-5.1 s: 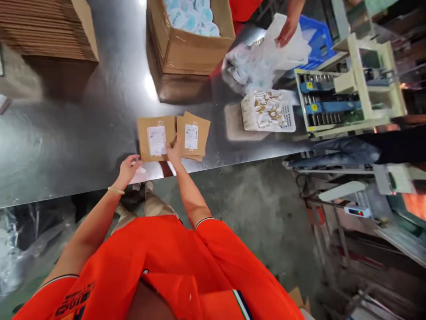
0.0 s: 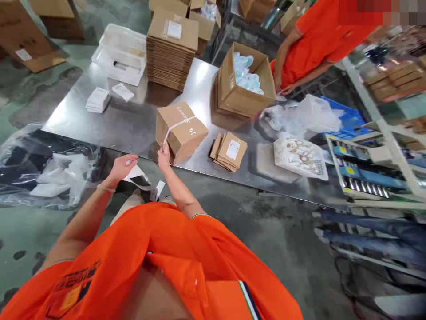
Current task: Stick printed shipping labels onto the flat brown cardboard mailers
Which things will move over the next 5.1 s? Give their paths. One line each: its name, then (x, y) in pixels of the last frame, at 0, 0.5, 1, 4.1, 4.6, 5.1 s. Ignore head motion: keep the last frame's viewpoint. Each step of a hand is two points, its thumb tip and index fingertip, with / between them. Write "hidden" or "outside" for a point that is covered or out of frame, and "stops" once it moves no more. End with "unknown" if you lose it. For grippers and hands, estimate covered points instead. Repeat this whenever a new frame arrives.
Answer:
strip of printed shipping labels: (137, 176) (143, 163) (140, 158) hidden hidden (137, 163)
bundle of flat brown mailers: (181, 132) (169, 129) stops
white bundle strap: (177, 124) (170, 127) (166, 130) (37, 145) (57, 155) (57, 155)
flat brown cardboard mailer: (183, 124) (177, 127) (179, 129) (172, 125) stops
left hand: (135, 162)/(137, 160) (148, 138)/(150, 136) (157, 138)/(153, 138) unknown
right hand: (156, 148)/(161, 139) (152, 137)/(152, 140) (177, 123)/(181, 124) (51, 173)/(58, 177) (108, 153)/(112, 154) (133, 156)/(141, 150)

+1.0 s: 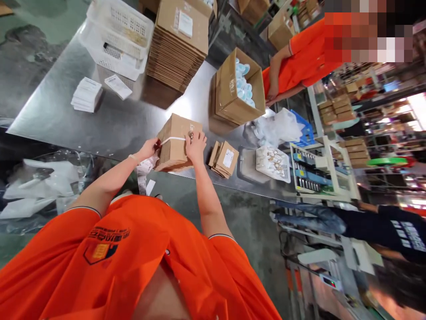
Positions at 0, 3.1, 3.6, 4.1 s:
strip of printed shipping labels: (144, 169) hidden hidden (149, 181)
white bundle strap: (172, 139) (10, 160) (36, 166) (36, 166)
right hand: (187, 134)/(189, 135) (41, 197)/(49, 201) (114, 170)/(118, 169) (147, 176)/(152, 167)

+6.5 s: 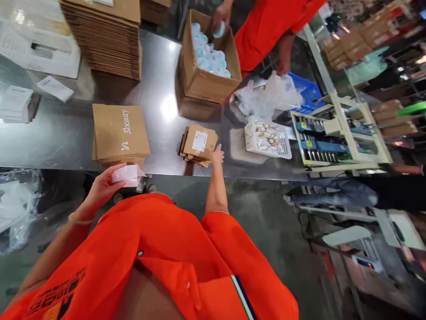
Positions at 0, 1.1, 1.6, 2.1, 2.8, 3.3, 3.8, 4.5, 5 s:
strip of printed shipping labels: (126, 176) (128, 180) (129, 163) (119, 179) (127, 175) (113, 172) (121, 177) (119, 176) (116, 184)
flat brown cardboard mailer: (121, 131) (121, 131) (121, 131) (121, 131) (148, 123) (117, 129) (115, 128) (200, 141) (200, 141)
left hand: (132, 181)/(127, 169) (133, 180)/(126, 172) (138, 182)/(134, 177) (115, 178)/(119, 187) (128, 168)/(127, 154) (108, 163)/(103, 149) (118, 169)/(120, 159) (121, 182)/(116, 165) unknown
right hand: (208, 141)/(209, 144) (130, 179)/(129, 177) (131, 136)/(130, 138) (124, 120)/(123, 103) (160, 124)/(160, 128) (126, 133)/(133, 123) (124, 150)/(115, 139) (170, 159)/(172, 155) (114, 179)/(120, 175)

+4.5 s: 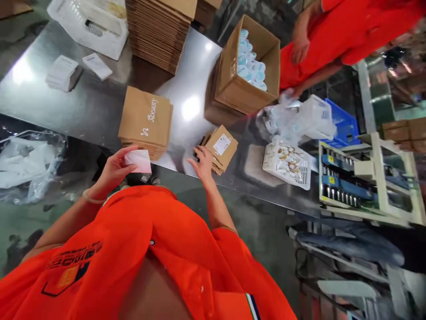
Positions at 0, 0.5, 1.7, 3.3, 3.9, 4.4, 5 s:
strip of printed shipping labels: (138, 161) (133, 168) (143, 144) (124, 163) (134, 165) (146, 144) (133, 157)
right hand: (186, 157)/(188, 153) (133, 163)/(138, 160) (154, 104)/(154, 103) (129, 167)/(133, 161) (134, 163)/(137, 163) (159, 107)/(161, 109) (148, 113)/(158, 105)

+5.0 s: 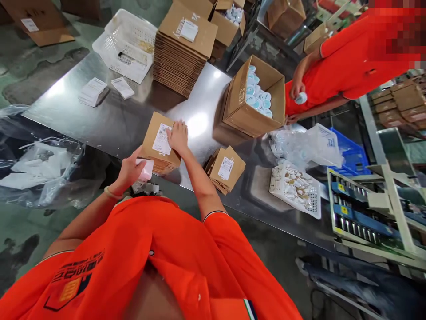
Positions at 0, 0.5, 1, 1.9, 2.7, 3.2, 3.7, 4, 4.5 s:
strip of printed shipping labels: (144, 170) (152, 176) (134, 175) (157, 162) (147, 174) (156, 176) (139, 178) (144, 178) (149, 172)
flat brown cardboard mailer: (162, 140) (229, 159) (228, 169) (228, 169) (228, 169) hidden hidden hidden hidden
flat brown cardboard mailer: hidden (162, 140) (162, 140) (162, 140) (166, 141) (230, 168) stops
left hand: (145, 163)/(143, 151) (155, 179)/(156, 171) (121, 158)/(120, 156) (159, 182)/(156, 179) (149, 165)/(149, 154) (154, 182)/(155, 170) (129, 165)/(127, 161) (151, 179)/(145, 171) (156, 174)/(150, 164)
right hand: (163, 131)/(173, 125) (236, 165)/(241, 167) (140, 180)/(144, 175) (174, 130)/(175, 132) (179, 137)/(185, 133) (220, 166)/(223, 164) (140, 175)/(144, 172) (144, 176)/(145, 175) (151, 170)/(152, 164)

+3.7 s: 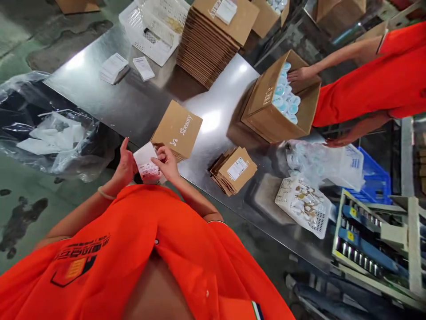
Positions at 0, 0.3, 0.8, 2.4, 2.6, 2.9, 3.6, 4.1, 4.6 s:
strip of printed shipping labels: (148, 163) (153, 163) (159, 159) (156, 156) (165, 164) (161, 162) (146, 166) (167, 154) (145, 168)
flat brown cardboard mailer: (178, 129) (178, 129) (178, 129) (179, 129) (216, 141) (242, 168) stops
left hand: (141, 148)/(138, 143) (160, 165)/(155, 156) (165, 161)/(161, 151) (162, 152)/(164, 142) (170, 159)/(171, 157) (164, 165)/(164, 154) (153, 167)/(148, 157) (166, 171)/(164, 165) (149, 160)/(146, 165)
right hand: (149, 159)/(153, 157) (153, 161)/(154, 160) (160, 156)/(162, 151) (192, 126)/(201, 122) (228, 153)/(224, 151) (217, 161)/(222, 157) (146, 160)/(150, 159) (180, 136)/(179, 140) (175, 120)/(184, 109)

